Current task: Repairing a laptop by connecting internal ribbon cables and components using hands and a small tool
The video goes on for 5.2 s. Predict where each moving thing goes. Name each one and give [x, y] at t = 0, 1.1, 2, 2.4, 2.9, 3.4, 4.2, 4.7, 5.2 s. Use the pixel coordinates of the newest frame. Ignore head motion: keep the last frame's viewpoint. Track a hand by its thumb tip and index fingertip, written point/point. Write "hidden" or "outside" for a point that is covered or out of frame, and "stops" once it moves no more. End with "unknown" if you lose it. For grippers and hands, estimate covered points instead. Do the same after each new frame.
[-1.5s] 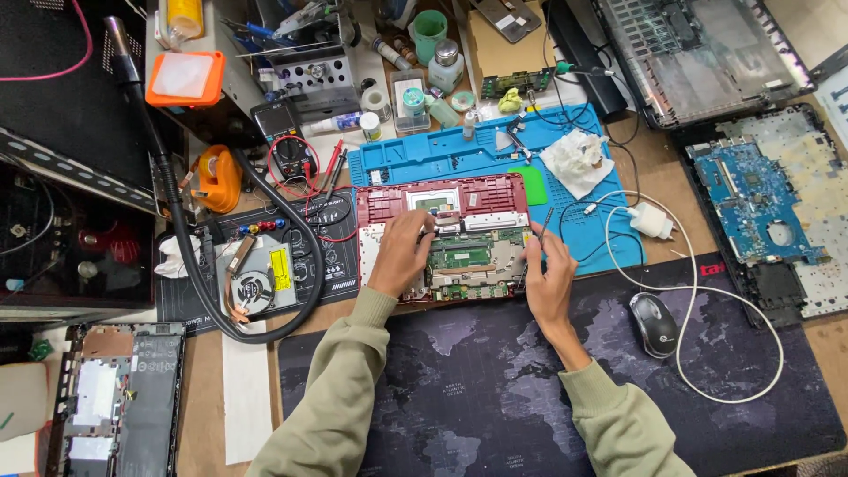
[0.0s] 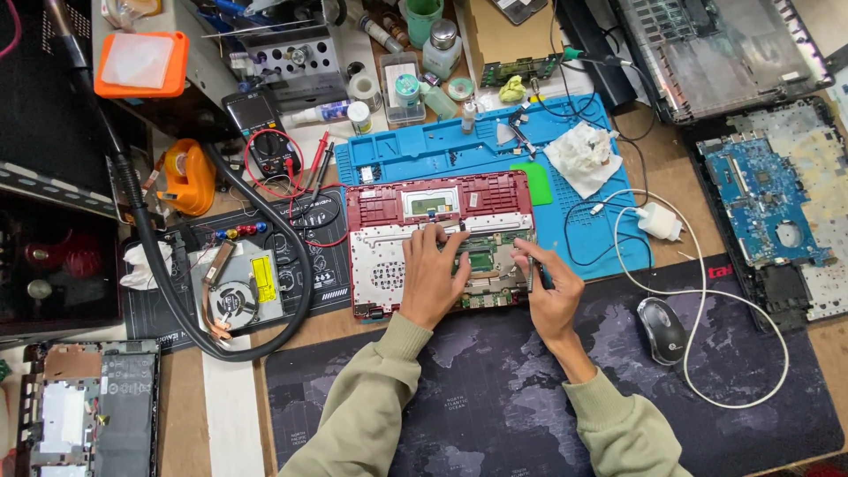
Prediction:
red laptop chassis with motherboard: [443, 244] [444, 247] [443, 248] [442, 248] [440, 247] [439, 252] [436, 253] [426, 264] [417, 276]
metal tweezers: [531, 270] [559, 265] [548, 273] [543, 275] [536, 278] [465, 192] [433, 184] [430, 188] [438, 189]
left hand: [462, 256]/[465, 239] [352, 272]/[344, 252] [379, 272]/[361, 247] [379, 272]/[360, 247] [415, 329]/[423, 319] [451, 342]/[469, 315] [454, 335]/[429, 316] [440, 324]/[405, 313] [426, 330]/[359, 314]
right hand: [523, 254]/[516, 240] [575, 244]/[542, 263] [564, 245]/[539, 272] [560, 243]/[539, 273] [549, 242]/[538, 273] [461, 203]/[465, 221] [433, 198]/[446, 203] [432, 200]/[456, 219] [442, 200]/[467, 226]

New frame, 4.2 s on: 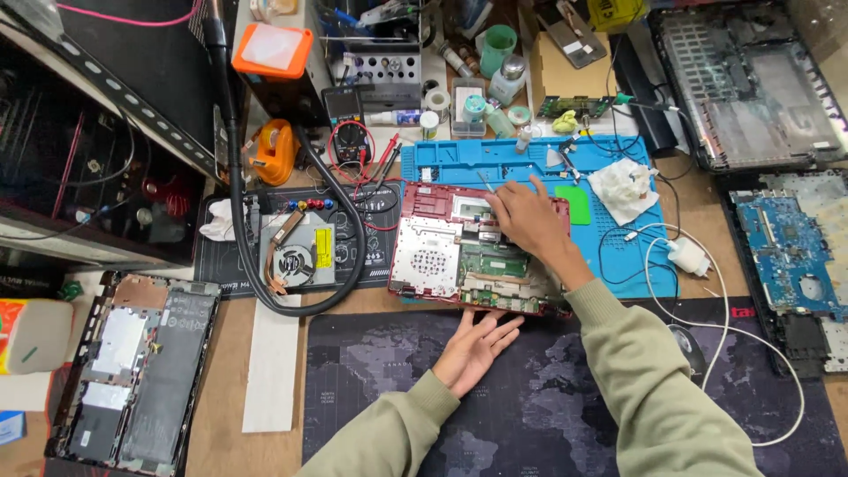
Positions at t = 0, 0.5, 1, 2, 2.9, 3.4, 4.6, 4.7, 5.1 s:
red laptop chassis with motherboard: [482, 248] [473, 253] [465, 259] [496, 250] [501, 248] [494, 248] stops
metal tweezers: [489, 187] [487, 189] [496, 189] [542, 319] [533, 317] [526, 320] [303, 200] [283, 190] [265, 185]
left hand: [491, 319]/[463, 307] [485, 300]/[445, 297] [471, 304]/[407, 288] [492, 197]/[470, 200] [535, 209]/[529, 192] [458, 214]/[461, 201] [246, 255]/[248, 237] [259, 256]/[249, 233] [261, 256]/[245, 225]
right hand: [488, 198]/[496, 206] [488, 199]/[505, 220] [499, 198]/[516, 225] [541, 299]/[534, 324] [532, 292]/[525, 324] [528, 306]/[513, 329] [300, 228]/[299, 227] [276, 224]/[284, 217] [255, 218]/[274, 207]

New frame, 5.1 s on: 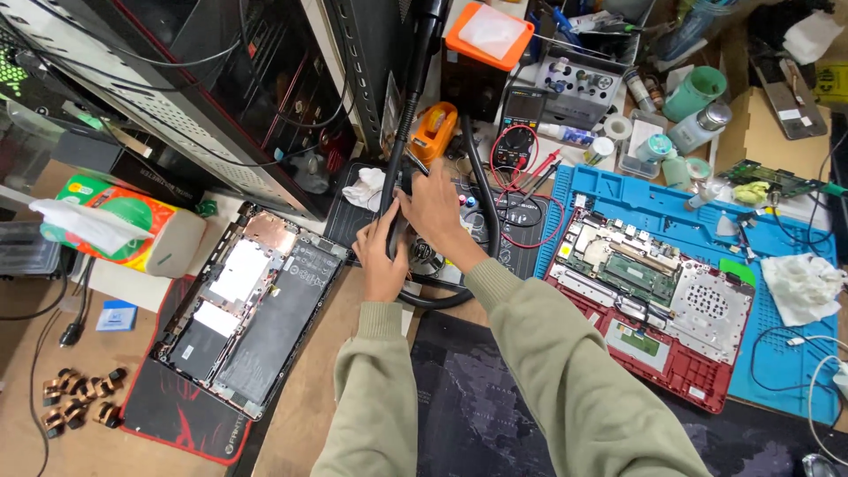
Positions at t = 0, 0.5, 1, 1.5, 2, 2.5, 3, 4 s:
metal tweezers: [419, 164] [421, 156] [429, 157] [437, 159] [445, 160] [526, 212] [668, 324] [675, 335]
black laptop speaker: hidden hidden hidden hidden [427, 163] [518, 218] [644, 337] [665, 348]
black laptop speaker: hidden hidden hidden hidden [369, 234] [372, 236] [379, 246] [556, 313]
left hand: [400, 236]/[398, 202] [389, 229]/[377, 194] [380, 232]/[354, 208] [383, 233]/[357, 207] [384, 231]/[358, 207] [386, 233]/[375, 211] [387, 237]/[383, 221] [552, 291]/[559, 292]
right hand: [398, 195]/[418, 188] [397, 195]/[418, 181] [397, 197]/[417, 189] [407, 185]/[416, 185] [423, 171]/[432, 190] [507, 222]/[517, 239] [639, 329]/[642, 345] [639, 359]/[647, 344]

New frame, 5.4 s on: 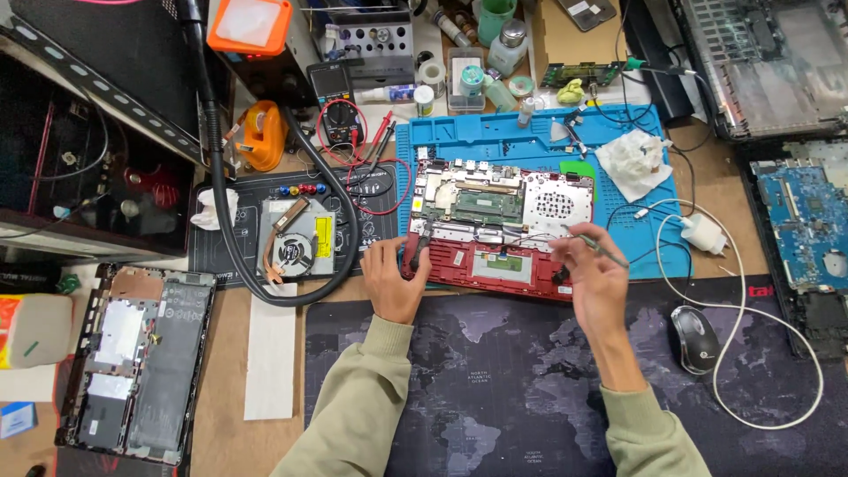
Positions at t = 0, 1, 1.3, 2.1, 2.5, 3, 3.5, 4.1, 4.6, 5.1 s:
metal tweezers: [595, 246] [480, 244] [485, 248] [481, 244] [483, 242] [469, 254] [498, 283] [479, 248] [447, 225] [438, 223]
left hand: [424, 250]/[407, 241] [409, 250]/[399, 258] [412, 252]/[402, 259] [419, 249]/[406, 247] [407, 256]/[409, 254] [408, 255]/[411, 255] [405, 255]/[408, 249] [384, 241]/[397, 235] [401, 218]/[413, 216] [404, 220]/[415, 218]
right hand: [578, 241]/[571, 229] [465, 239]/[455, 225] [464, 239]/[453, 225] [462, 238]/[452, 224] [463, 237]/[454, 224] [450, 241]/[439, 221] [520, 265]/[470, 254] [476, 261]/[475, 241] [474, 235]/[457, 226] [464, 231]/[452, 226]

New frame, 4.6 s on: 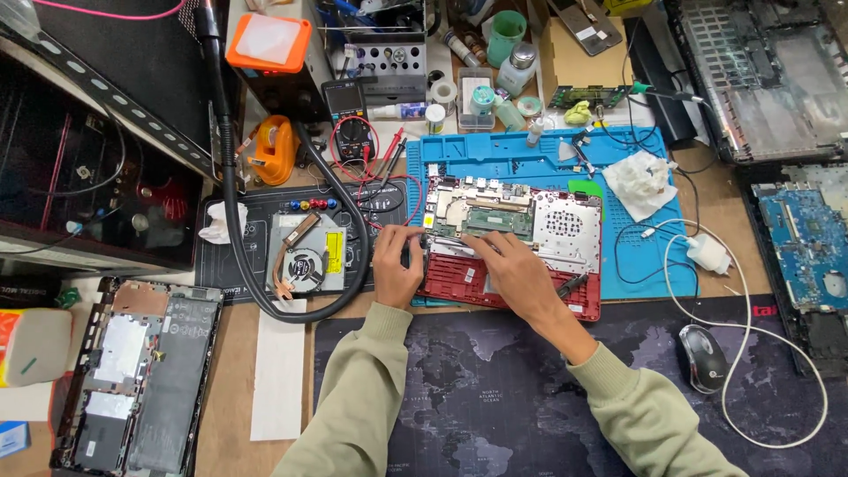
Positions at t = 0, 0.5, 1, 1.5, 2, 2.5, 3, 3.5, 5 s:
metal tweezers: [460, 242] [450, 240] [451, 239] [451, 241] [452, 239] [455, 242] [454, 239] [462, 241] [586, 263]
left hand: [413, 236]/[426, 233] [416, 237]/[428, 236] [418, 242]/[431, 241] [417, 243]/[433, 240] [430, 235]/[436, 231] [432, 231]/[435, 236] [432, 233]/[434, 237] [427, 236]/[425, 220] [423, 233]/[425, 220]
right hand: [487, 253]/[469, 244] [476, 249]/[464, 244] [473, 244]/[460, 240] [472, 249]/[460, 241] [474, 250]/[458, 241] [480, 252]/[460, 241] [479, 249]/[461, 241] [496, 251]/[473, 242] [540, 310]/[591, 294]

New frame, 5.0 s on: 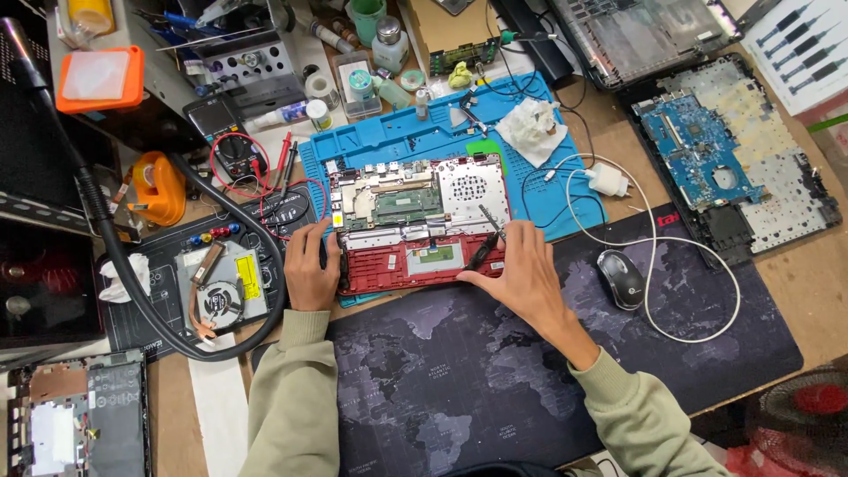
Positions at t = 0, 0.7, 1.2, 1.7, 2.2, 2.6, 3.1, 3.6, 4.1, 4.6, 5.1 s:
metal tweezers: [492, 221] [518, 216] [517, 209] [465, 195] [381, 246] [387, 254] [383, 255] [384, 254] [390, 238] stops
black laptop speaker: [482, 253] [515, 244] [511, 244] [507, 242] stops
left hand: [331, 234]/[329, 220] [488, 284]/[487, 263] [502, 285]/[498, 254] [372, 265]/[367, 247] [354, 266]/[335, 242] [353, 266]/[338, 244] [351, 265]/[338, 243] [352, 265]/[340, 245] [350, 266]/[350, 256] stops
right hand: [462, 278]/[503, 249] [514, 272]/[529, 241] [506, 239]/[526, 229] [470, 215]/[455, 203] [376, 250]/[376, 242] [370, 256]/[369, 250] [372, 255]/[366, 251] [372, 254]/[367, 251] [374, 246]/[375, 242] [374, 243]/[380, 240] [378, 239]/[381, 236]

